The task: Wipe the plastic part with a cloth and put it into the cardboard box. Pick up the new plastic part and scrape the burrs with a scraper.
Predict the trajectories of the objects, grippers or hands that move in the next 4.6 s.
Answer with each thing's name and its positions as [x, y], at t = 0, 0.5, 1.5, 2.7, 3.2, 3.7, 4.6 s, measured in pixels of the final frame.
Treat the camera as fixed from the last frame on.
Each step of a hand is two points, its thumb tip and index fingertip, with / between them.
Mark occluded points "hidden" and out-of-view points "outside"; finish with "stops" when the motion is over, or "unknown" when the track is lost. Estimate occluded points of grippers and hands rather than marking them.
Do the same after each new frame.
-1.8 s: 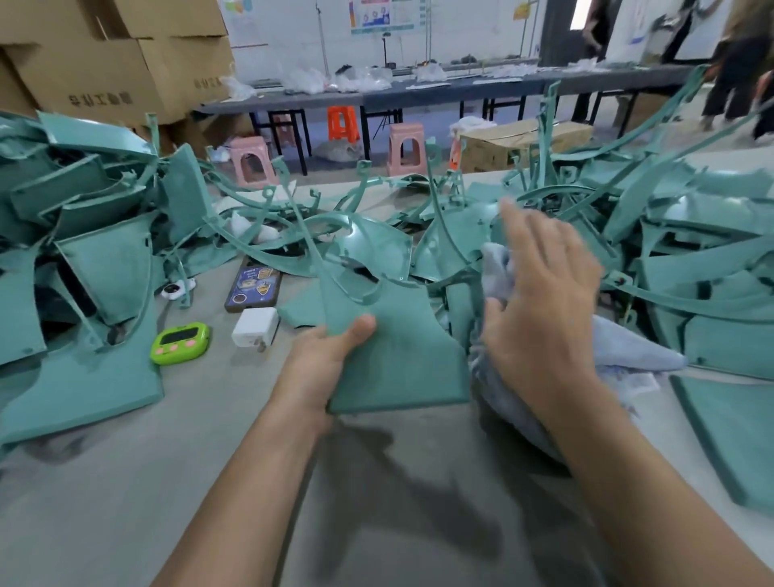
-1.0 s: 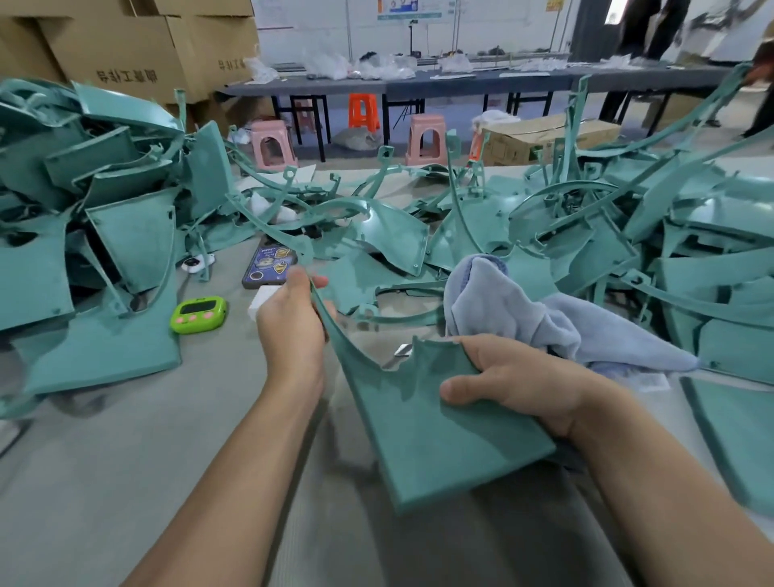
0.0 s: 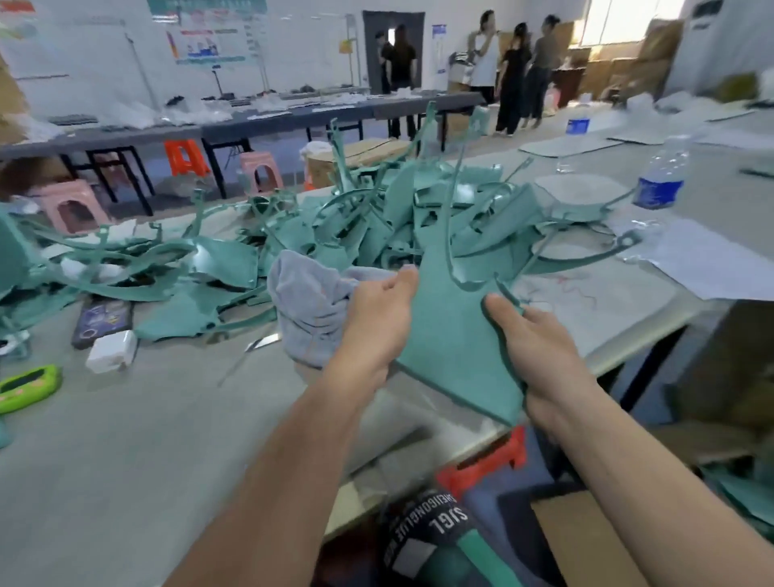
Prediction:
teal plastic panel with long arm: [457, 339] outside hidden hidden hidden hidden hidden
teal plastic panel with long arm: [187, 311] hidden hidden [213, 291] [212, 299] [206, 283] [150, 310]
yellow-handled scraper knife: [266, 341] [266, 341] [266, 341] [266, 341] [266, 341] [266, 341] [306, 322]
teal plastic part with curved arm: [252, 320] hidden hidden [262, 286] [238, 234] [261, 275] [246, 255]
left hand: [416, 264]/[421, 299] outside outside [226, 330]/[239, 312] [272, 324]/[251, 279] [237, 318]/[214, 292] [109, 315]/[97, 304]
right hand: [482, 295]/[467, 309] outside outside [302, 315]/[285, 310] [289, 258]/[283, 251] [285, 307]/[288, 300] [341, 318]/[328, 321]

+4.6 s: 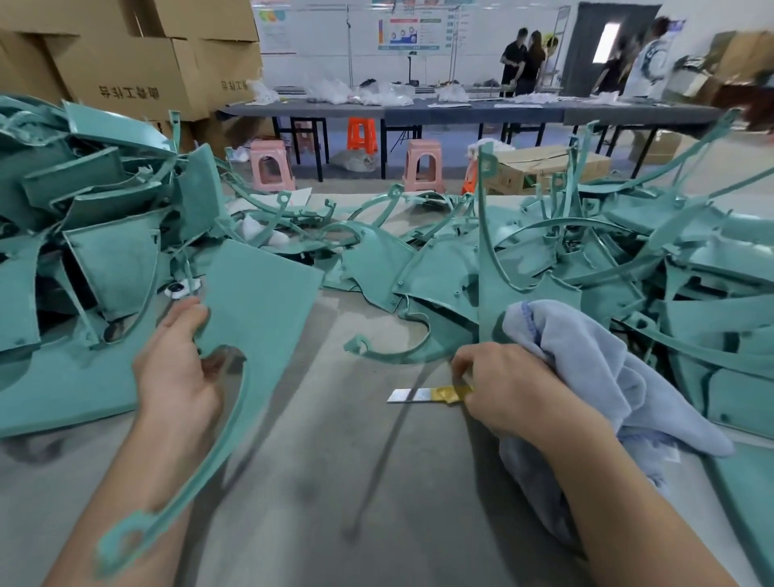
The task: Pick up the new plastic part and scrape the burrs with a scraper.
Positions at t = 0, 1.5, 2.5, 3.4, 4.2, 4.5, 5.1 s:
teal plastic panel with long arm: [256, 315] [273, 348] [335, 372] [389, 361] [382, 402] [372, 315] [375, 328]
yellow-handled scraper knife: [438, 395] [391, 346] [441, 378] [472, 319] [456, 338] [469, 320] [408, 335]
left hand: [215, 310]/[206, 294] [244, 342]/[251, 340] [319, 345]/[320, 354] [415, 401]/[404, 387] [393, 380]/[366, 345] [363, 320]/[349, 331] [364, 332]/[354, 360]
right hand: [476, 386]/[457, 384] [413, 347]/[397, 342] [445, 371]/[456, 393] [481, 324]/[472, 352] [462, 342]/[461, 368] [474, 330]/[465, 348] [409, 341]/[404, 362]

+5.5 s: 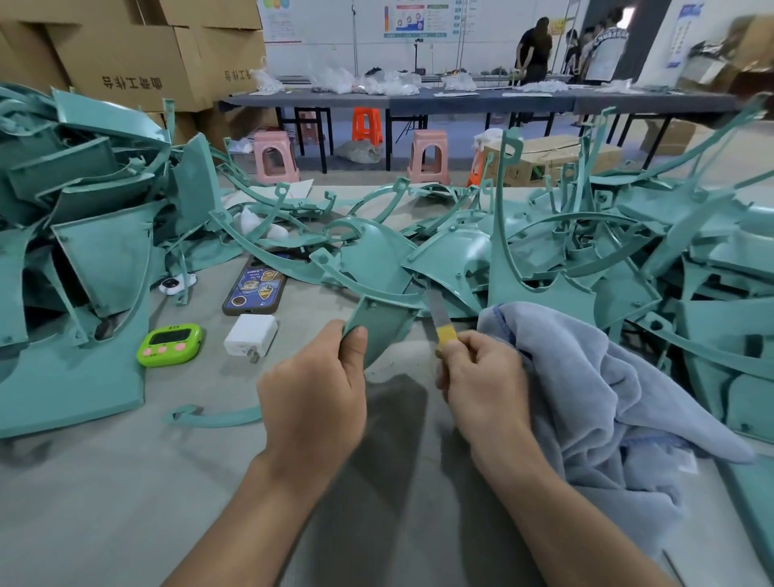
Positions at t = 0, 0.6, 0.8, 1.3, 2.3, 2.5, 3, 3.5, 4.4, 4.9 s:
teal plastic panel with long arm: [379, 326] [375, 329] [390, 321] [414, 320] [368, 382] [366, 388] [359, 381] [363, 397] [378, 362] [369, 354]
yellow-handled scraper knife: [445, 330] [419, 331] [468, 319] [505, 304] [427, 372] [435, 392] [431, 385] [424, 402] [464, 326] [440, 324]
left hand: [357, 326]/[341, 359] [350, 325]/[340, 359] [359, 335]/[355, 343] [345, 358]/[329, 299] [351, 345]/[360, 350] [356, 351]/[369, 357] [346, 346]/[360, 355] [357, 354]/[367, 361] [344, 332]/[346, 342] [329, 327]/[328, 329]
right hand: [445, 344]/[437, 364] [420, 342]/[416, 361] [467, 340]/[453, 353] [490, 315]/[481, 315] [436, 375]/[423, 367] [442, 392]/[428, 396] [439, 393]/[427, 396] [432, 405]/[421, 410] [469, 337]/[456, 362] [441, 338]/[429, 356]

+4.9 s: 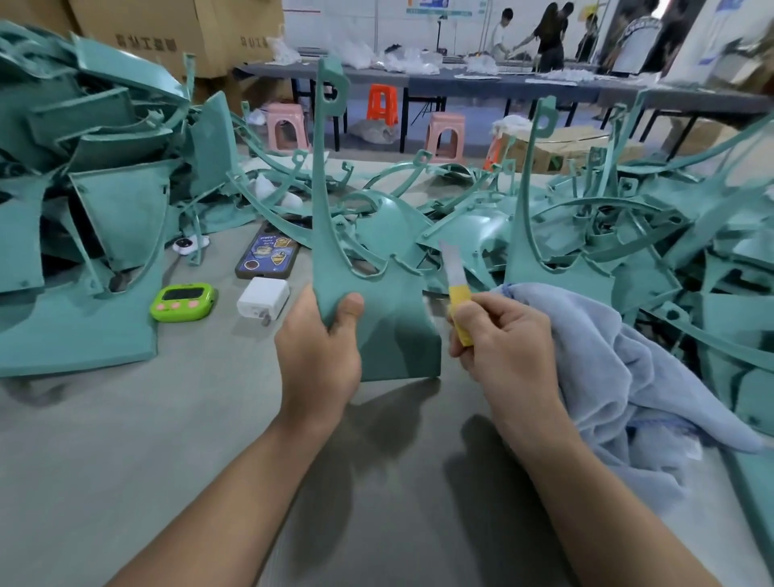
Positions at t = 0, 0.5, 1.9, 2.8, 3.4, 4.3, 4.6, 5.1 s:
teal plastic panel with long arm: [385, 321] [392, 313] [417, 368] [386, 391] [440, 388] [441, 378] [406, 381] [396, 402]
yellow-handled scraper knife: [460, 294] [446, 295] [440, 319] [380, 337] [321, 306] [347, 349] [452, 327] [423, 350]
left hand: [347, 291]/[346, 293] [354, 284]/[351, 303] [366, 316]/[371, 303] [302, 283]/[313, 277] [304, 276]/[302, 273] [292, 275]/[293, 272] [280, 270]/[288, 269] [277, 262]/[291, 258]
right hand: [459, 308]/[446, 325] [450, 306]/[445, 330] [456, 318]/[464, 340] [389, 336]/[384, 370] [318, 312]/[295, 329] [349, 353]/[337, 369] [452, 333]/[446, 343] [424, 366]/[420, 372]

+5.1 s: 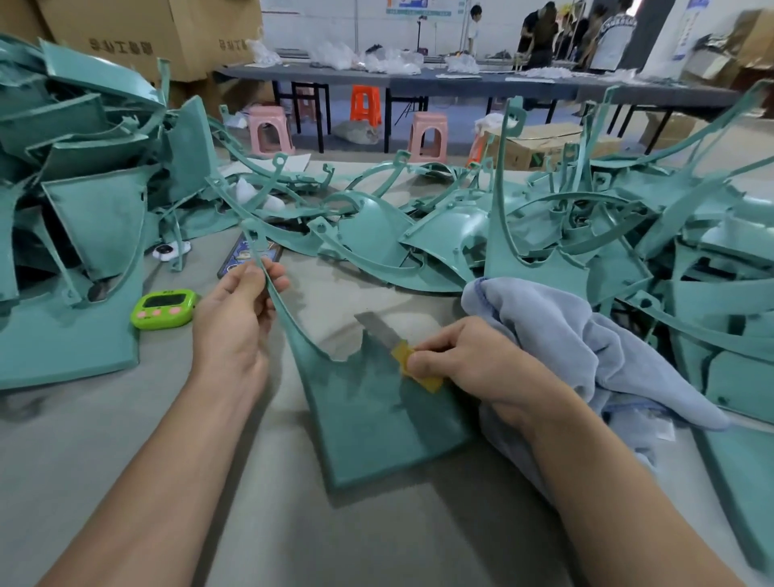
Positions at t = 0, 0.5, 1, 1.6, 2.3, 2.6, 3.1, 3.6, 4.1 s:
teal plastic panel with long arm: [377, 405] [365, 347] [356, 340] [357, 331] [392, 350] [389, 342] [374, 313] stops
yellow-handled scraper knife: [403, 352] [452, 298] [442, 313] [411, 330] [448, 314] [443, 308] [465, 283] [463, 292] [437, 288]
left hand: [255, 270]/[269, 266] [332, 320]/[346, 304] [325, 319]/[338, 307] [329, 316]/[341, 303] [340, 339]/[352, 299] [358, 369]/[353, 336] [345, 296]/[343, 283] [333, 283]/[332, 290] [333, 288]/[327, 304]
right hand: [404, 368]/[399, 374] [443, 313]/[434, 320] [441, 333]/[434, 339] [397, 351]/[398, 353] [435, 328]/[432, 334] [437, 317]/[434, 323] [464, 296]/[457, 329] [467, 294]/[469, 328] [442, 296]/[452, 334]

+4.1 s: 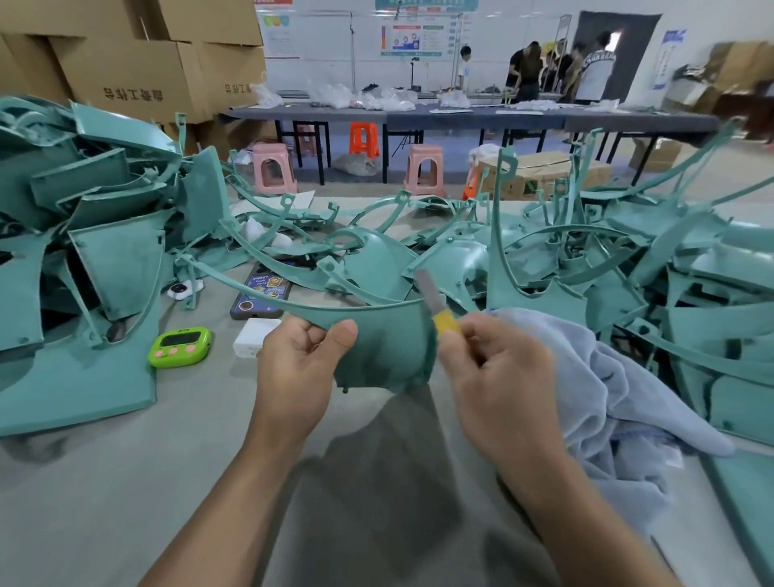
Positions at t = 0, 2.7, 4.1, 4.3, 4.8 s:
teal plastic panel with long arm: [382, 343] [342, 329] [384, 353] [397, 350] [390, 348]
yellow-handled scraper knife: [444, 320] [366, 325] [391, 308] [480, 313] [445, 307]
left hand: [345, 322]/[340, 338] [349, 330]/[340, 355] [366, 333]/[360, 365] [371, 339]/[365, 360] [364, 334]/[360, 358]
right hand: [449, 327]/[461, 364] [366, 330]/[388, 375] [396, 313]/[418, 344] [484, 318]/[502, 349] [452, 312]/[474, 342]

